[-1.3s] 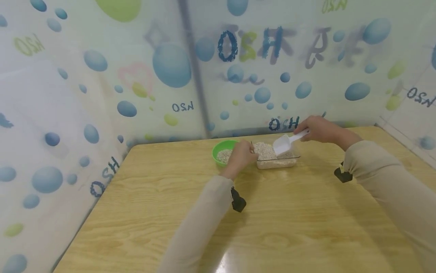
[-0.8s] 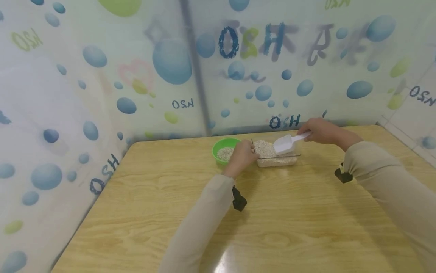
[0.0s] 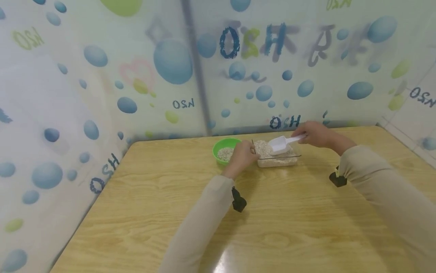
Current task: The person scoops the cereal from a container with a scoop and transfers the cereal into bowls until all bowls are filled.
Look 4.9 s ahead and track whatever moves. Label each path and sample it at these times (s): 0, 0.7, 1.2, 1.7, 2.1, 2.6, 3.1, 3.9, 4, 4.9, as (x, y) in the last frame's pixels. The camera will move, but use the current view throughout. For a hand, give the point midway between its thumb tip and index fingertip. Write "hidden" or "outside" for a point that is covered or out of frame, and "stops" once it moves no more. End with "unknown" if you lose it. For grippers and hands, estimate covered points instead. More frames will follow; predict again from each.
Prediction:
white plastic scoop: (283, 143) (279, 145) (282, 144) (285, 143) (285, 139) (279, 134) (260, 134) (253, 141) (253, 141) (248, 142)
left hand: (251, 155) (251, 155) (250, 154) (249, 154) (249, 152) (238, 143) (217, 144) (211, 150) stops
right hand: (292, 140) (287, 143) (294, 143) (298, 142) (299, 139) (292, 134) (273, 133) (262, 138) (262, 138) (255, 135)

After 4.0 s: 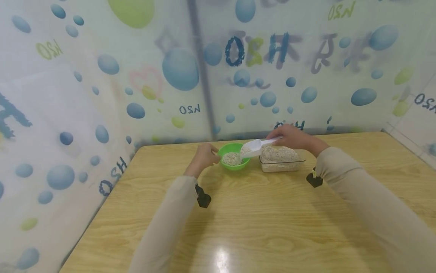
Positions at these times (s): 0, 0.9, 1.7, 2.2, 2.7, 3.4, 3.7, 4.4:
white plastic scoop: (257, 146) (252, 146) (248, 147) (257, 140) (277, 138) (290, 141) (288, 140) (287, 145)
left hand: (216, 154) (217, 154) (217, 155) (216, 156) (224, 155) (249, 157) (251, 157) (254, 158)
right hand: (266, 142) (259, 140) (255, 139) (266, 134) (287, 130) (299, 133) (294, 132) (295, 138)

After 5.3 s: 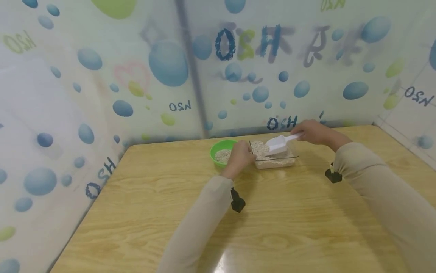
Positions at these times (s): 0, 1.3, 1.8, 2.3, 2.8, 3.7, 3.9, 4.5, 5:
white plastic scoop: (281, 143) (276, 146) (280, 141) (280, 138) (266, 135) (248, 141) (247, 142) (243, 141) (243, 143)
left hand: (247, 155) (248, 156) (248, 156) (243, 154) (232, 146) (208, 152) stops
right hand: (291, 137) (285, 141) (291, 139) (292, 137) (280, 131) (259, 136) (258, 135) (252, 133) (252, 134)

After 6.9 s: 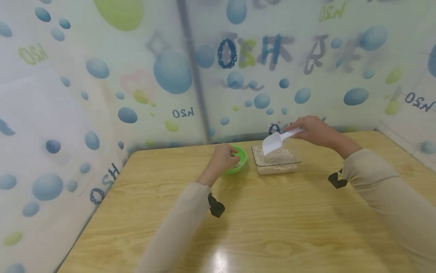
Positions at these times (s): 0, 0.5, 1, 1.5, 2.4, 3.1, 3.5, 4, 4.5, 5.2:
white plastic scoop: (277, 141) (286, 148) (286, 152) (284, 155) (278, 156) (282, 154) (284, 151) (281, 144) (261, 143) (243, 150)
left hand: (235, 155) (246, 161) (249, 161) (249, 162) (249, 162) (248, 162) (249, 161) (244, 159) (219, 151) (211, 158)
right hand: (286, 134) (294, 140) (296, 146) (295, 152) (286, 154) (289, 152) (294, 149) (291, 143) (274, 141) (253, 146)

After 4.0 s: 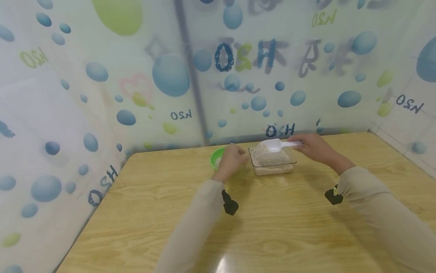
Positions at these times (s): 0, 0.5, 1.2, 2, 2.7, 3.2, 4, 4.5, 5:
white plastic scoop: (277, 145) (258, 144) (240, 151) (234, 157) (239, 153) (243, 148) (248, 144) (267, 139) (282, 145)
left hand: (241, 159) (217, 152) (209, 159) (209, 161) (209, 160) (209, 160) (210, 160) (229, 157) (248, 162)
right hand: (287, 144) (270, 142) (249, 147) (243, 152) (248, 146) (252, 141) (257, 137) (275, 133) (290, 137)

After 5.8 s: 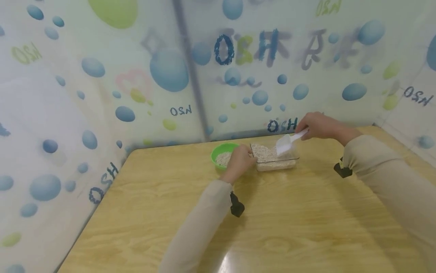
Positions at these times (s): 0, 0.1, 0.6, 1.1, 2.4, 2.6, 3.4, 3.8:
white plastic scoop: (287, 143) (288, 140) (287, 142) (283, 146) (278, 147) (279, 147) (282, 144) (279, 140)
left hand: (247, 158) (248, 158) (248, 158) (248, 158) (248, 159) (247, 159) (243, 158) (239, 152)
right hand: (294, 136) (294, 134) (295, 135) (291, 142) (286, 145) (288, 145) (293, 142) (291, 138)

